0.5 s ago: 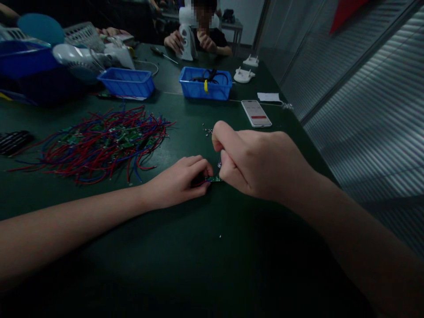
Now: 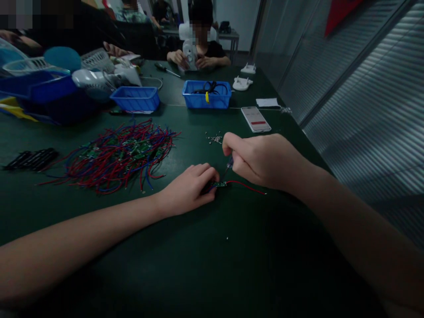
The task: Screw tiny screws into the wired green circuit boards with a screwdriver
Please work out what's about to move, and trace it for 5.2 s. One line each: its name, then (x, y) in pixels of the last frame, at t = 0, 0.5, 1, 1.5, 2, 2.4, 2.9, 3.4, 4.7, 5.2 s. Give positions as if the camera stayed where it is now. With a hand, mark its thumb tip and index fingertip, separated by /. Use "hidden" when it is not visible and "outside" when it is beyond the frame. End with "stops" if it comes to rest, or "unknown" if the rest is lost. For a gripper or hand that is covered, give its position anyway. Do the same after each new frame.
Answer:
small screwdriver with purple handle: (229, 164) (231, 162) (228, 156) (225, 155) (228, 154) (228, 157) (223, 159) (224, 164) (231, 163) (225, 162)
right hand: (233, 155)/(230, 152) (220, 159)/(231, 149) (223, 153)/(225, 155) (226, 145)/(223, 148) (230, 149)/(223, 147) (220, 155)/(231, 147) (226, 153)/(221, 154) (225, 159)/(218, 159) (228, 158)/(241, 159) (224, 159)/(228, 156)

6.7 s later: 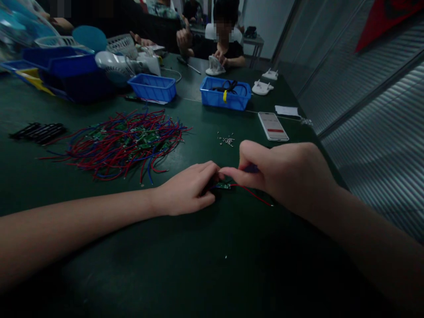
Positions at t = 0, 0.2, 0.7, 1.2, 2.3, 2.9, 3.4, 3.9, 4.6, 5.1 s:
small screwdriver with purple handle: (248, 170) (238, 167) (244, 171) (250, 166) (242, 168) (241, 169) (235, 172) (235, 177) (244, 170) (242, 174)
right hand: (229, 169)/(247, 164) (237, 161)/(236, 155) (233, 167)/(242, 160) (232, 163)/(246, 158) (237, 158)/(243, 161) (236, 159)/(238, 157) (240, 171)/(232, 157) (238, 178)/(220, 171) (251, 157)/(242, 172) (236, 189)/(239, 171)

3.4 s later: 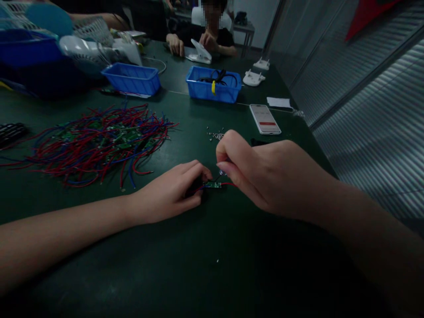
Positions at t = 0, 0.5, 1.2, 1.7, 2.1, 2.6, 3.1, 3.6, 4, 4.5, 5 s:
small screwdriver with purple handle: (222, 171) (221, 177) (230, 171) (227, 175) (222, 170) (225, 166) (227, 163) (231, 155) (229, 160) (231, 162) (234, 161)
right hand: (227, 170)/(219, 154) (225, 178)/(205, 172) (237, 155)/(227, 172) (222, 192)/(224, 172) (229, 179)/(209, 164) (224, 165)/(220, 162) (231, 156)/(223, 150) (222, 157)/(227, 149) (229, 158)/(218, 165) (229, 151)/(227, 145) (217, 162)/(226, 152)

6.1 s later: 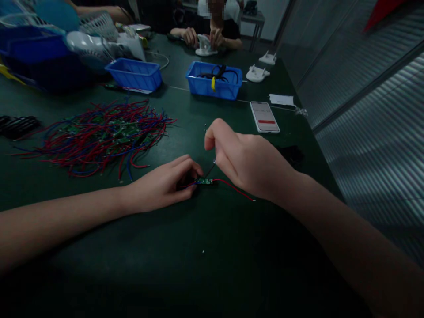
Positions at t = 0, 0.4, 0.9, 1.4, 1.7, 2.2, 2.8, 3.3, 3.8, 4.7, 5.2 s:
small screwdriver with purple handle: (215, 163) (221, 163) (222, 161) (220, 166) (212, 170) (223, 161) (220, 166) (217, 166) (214, 166) (227, 168) (218, 164)
right hand: (217, 149)/(209, 143) (207, 163)/(222, 158) (205, 163)/(222, 150) (204, 169)/(216, 159) (211, 166)/(206, 156) (207, 159)/(219, 143) (202, 167)/(220, 157) (215, 167)/(214, 161) (212, 161)/(205, 147) (202, 164)/(219, 164) (205, 167)/(212, 156)

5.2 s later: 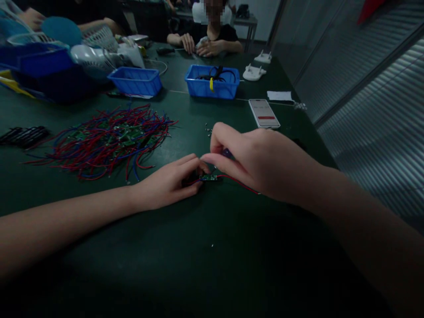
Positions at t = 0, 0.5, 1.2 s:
small screwdriver with purple handle: (222, 157) (234, 163) (253, 170)
right hand: (211, 159)/(216, 151) (217, 157)/(232, 165) (256, 169)/(256, 169)

